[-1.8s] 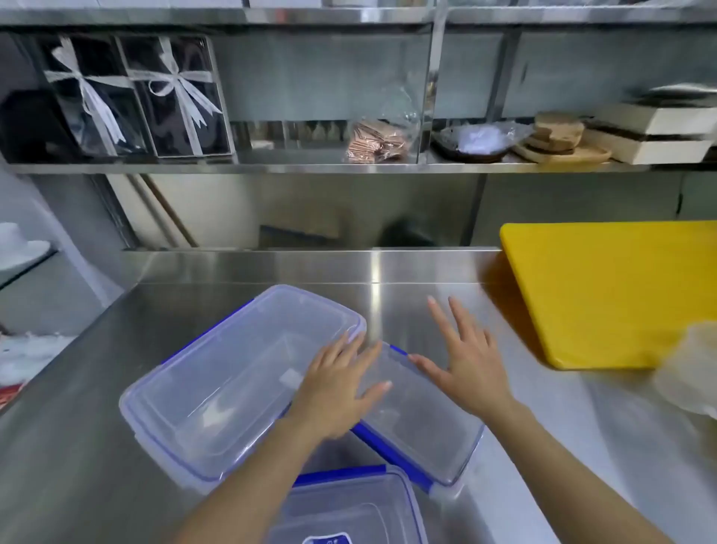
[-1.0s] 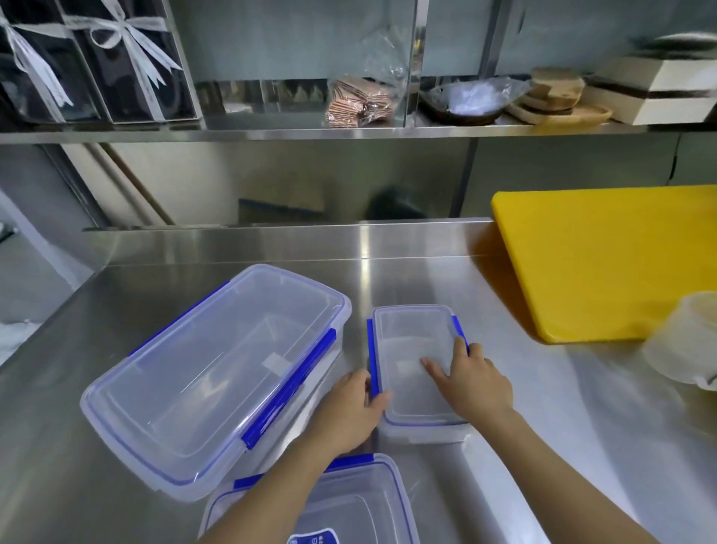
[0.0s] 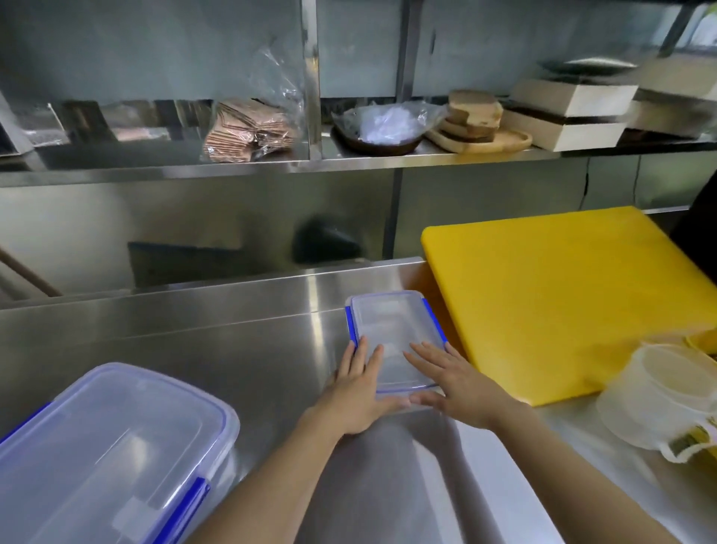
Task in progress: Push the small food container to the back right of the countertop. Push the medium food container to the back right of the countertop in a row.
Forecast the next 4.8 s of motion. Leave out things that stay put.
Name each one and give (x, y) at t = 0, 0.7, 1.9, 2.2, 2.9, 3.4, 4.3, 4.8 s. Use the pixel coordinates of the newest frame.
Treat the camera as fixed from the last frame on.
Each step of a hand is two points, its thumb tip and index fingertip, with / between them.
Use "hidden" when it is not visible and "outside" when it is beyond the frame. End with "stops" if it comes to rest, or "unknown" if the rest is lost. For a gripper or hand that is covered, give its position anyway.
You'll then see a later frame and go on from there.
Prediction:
small clear food container with blue clips: (395, 342) (404, 327) stops
medium clear food container with blue label: hidden hidden outside outside outside (306, 437) (296, 342) (297, 347)
left hand: (409, 398)/(380, 340) (376, 403)/(350, 358) outside outside outside (310, 543)/(283, 483) (299, 409)/(279, 356) (244, 394)/(238, 369)
right hand: (410, 395)/(400, 343) (394, 388)/(400, 340) outside outside outside (331, 513)/(336, 433) (319, 389)/(316, 340) (262, 433)/(280, 397)

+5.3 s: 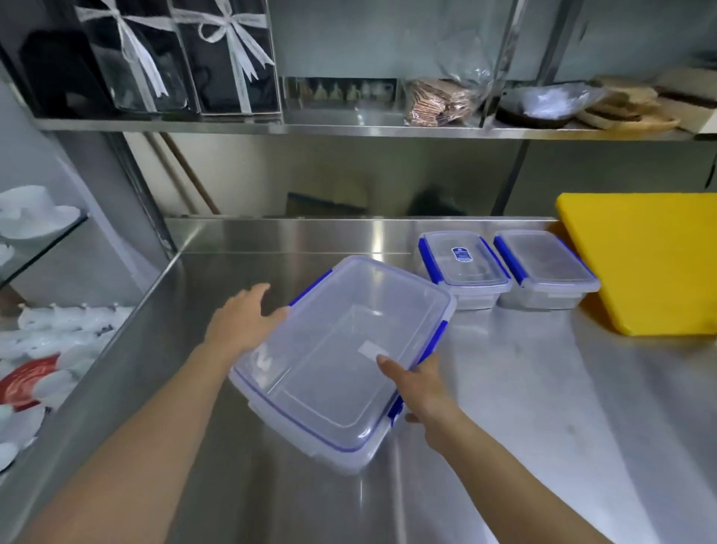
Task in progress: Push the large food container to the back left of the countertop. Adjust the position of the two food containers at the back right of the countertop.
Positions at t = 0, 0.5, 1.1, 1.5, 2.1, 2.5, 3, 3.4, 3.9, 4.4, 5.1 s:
medium clear food container with blue label: (462, 267) (462, 267) (462, 267) (462, 267) (462, 267) (462, 267) (462, 267) (462, 267) (461, 265) (444, 264) (432, 261)
large clear food container with blue clips: (345, 357) (347, 326) (348, 311) (345, 280) (345, 282) (335, 284) (269, 287) (266, 289) (235, 298) stops
left hand: (288, 305)/(268, 283) (285, 331)/(269, 312) (328, 373)/(328, 316) (327, 318)/(326, 275) (288, 259)/(258, 255) (295, 286)/(275, 271) (218, 290)/(198, 274) (230, 257)/(221, 251) (448, 262)/(433, 262) (434, 274)/(413, 262) (447, 253)/(436, 237)
right hand: (380, 358)/(401, 348) (383, 309)/(397, 304) (348, 373)/(355, 333) (349, 321)/(348, 279) (377, 263)/(413, 256) (357, 281)/(380, 274) (282, 281)/(319, 267) (328, 268)/(339, 269) (470, 271)/(504, 268) (448, 275)/(483, 269) (493, 253)/(503, 254)

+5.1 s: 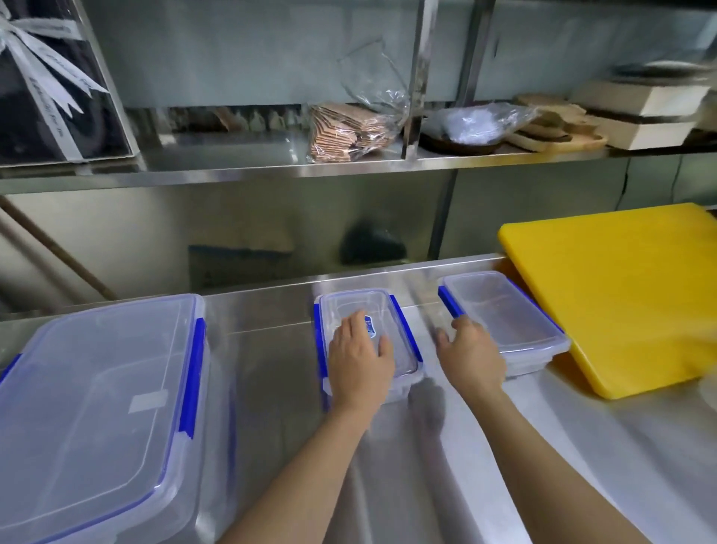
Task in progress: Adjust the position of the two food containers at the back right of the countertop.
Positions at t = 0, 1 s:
left hand: (383, 335)/(365, 311) (473, 339)/(457, 331)
right hand: (443, 324)/(455, 321) (481, 348)/(503, 332)

